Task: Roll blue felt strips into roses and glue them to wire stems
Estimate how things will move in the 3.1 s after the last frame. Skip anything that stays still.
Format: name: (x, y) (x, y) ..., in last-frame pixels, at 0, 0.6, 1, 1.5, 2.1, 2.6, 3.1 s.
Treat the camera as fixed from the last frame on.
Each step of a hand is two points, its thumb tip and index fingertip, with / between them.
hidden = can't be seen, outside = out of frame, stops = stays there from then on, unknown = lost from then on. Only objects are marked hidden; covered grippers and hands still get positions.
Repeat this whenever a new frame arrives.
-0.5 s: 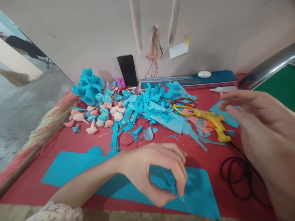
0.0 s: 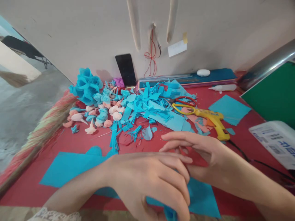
blue rose on a wire stem: (170, 212) hidden hidden hidden hidden (136, 141) (132, 116)
left hand: outside outside outside (184, 205)/(167, 209) (176, 198)/(174, 204) (144, 145)/(138, 149) (140, 118)/(137, 117)
right hand: (179, 167)/(166, 145) (188, 152)/(186, 141) (185, 146)/(178, 153) (174, 155)/(167, 157) (192, 132)/(194, 137) (182, 125)/(187, 132) (183, 128)/(179, 129)

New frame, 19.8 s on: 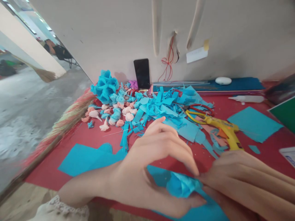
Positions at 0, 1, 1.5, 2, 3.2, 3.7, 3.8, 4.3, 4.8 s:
blue rose on a wire stem: (183, 185) (220, 116) (245, 110) hidden (183, 145) (184, 149) (184, 150) (186, 153) (187, 155)
left hand: (208, 204)/(195, 178) (185, 149)/(177, 152) (182, 147)/(169, 150) (181, 139)/(187, 127) (188, 158)/(187, 160) (185, 161)/(187, 164) (186, 162)/(186, 164) (191, 168)/(187, 166) (191, 169)/(189, 167)

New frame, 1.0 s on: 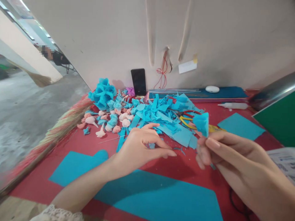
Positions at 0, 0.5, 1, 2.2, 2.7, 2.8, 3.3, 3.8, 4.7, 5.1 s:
blue rose on a wire stem: (202, 124) (216, 120) hidden (173, 150) (173, 153) (174, 154) (176, 157) (177, 159) stops
left hand: (176, 153)/(169, 156) (174, 151)/(162, 155) (172, 144)/(177, 133) (177, 161)/(176, 163) (174, 164)/(176, 166) (175, 165)/(175, 167) (180, 170)/(176, 169) (180, 171)/(178, 170) (180, 173)/(179, 171) (179, 174)/(178, 171)
right hand: (203, 140)/(205, 159) (216, 138)/(218, 163) unknown

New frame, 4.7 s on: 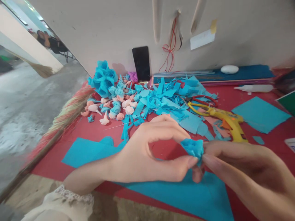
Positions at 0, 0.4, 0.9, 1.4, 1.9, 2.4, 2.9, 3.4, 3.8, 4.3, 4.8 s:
blue rose on a wire stem: (193, 148) (193, 148) (186, 136) (186, 129) (184, 133) (194, 129) (190, 130) (193, 132) (196, 128) (191, 129) (192, 127)
left hand: (197, 163)/(197, 161) (195, 164)/(194, 160) (188, 144)/(190, 146) (195, 150)/(194, 150) (193, 149)/(197, 158) (199, 158)/(198, 148) (198, 151)/(193, 145) (199, 154)/(189, 143) (201, 157)/(184, 142) (185, 142)/(187, 145) (183, 136)/(183, 142)
right hand: (194, 155)/(201, 184) (196, 151)/(204, 181) (207, 145)/(199, 161) (191, 153)/(188, 163) (189, 153)/(184, 155) (191, 149)/(187, 156) (189, 153)/(185, 153) (185, 152)/(176, 153) (187, 149)/(181, 156) (185, 153)/(180, 161) (188, 143)/(186, 155)

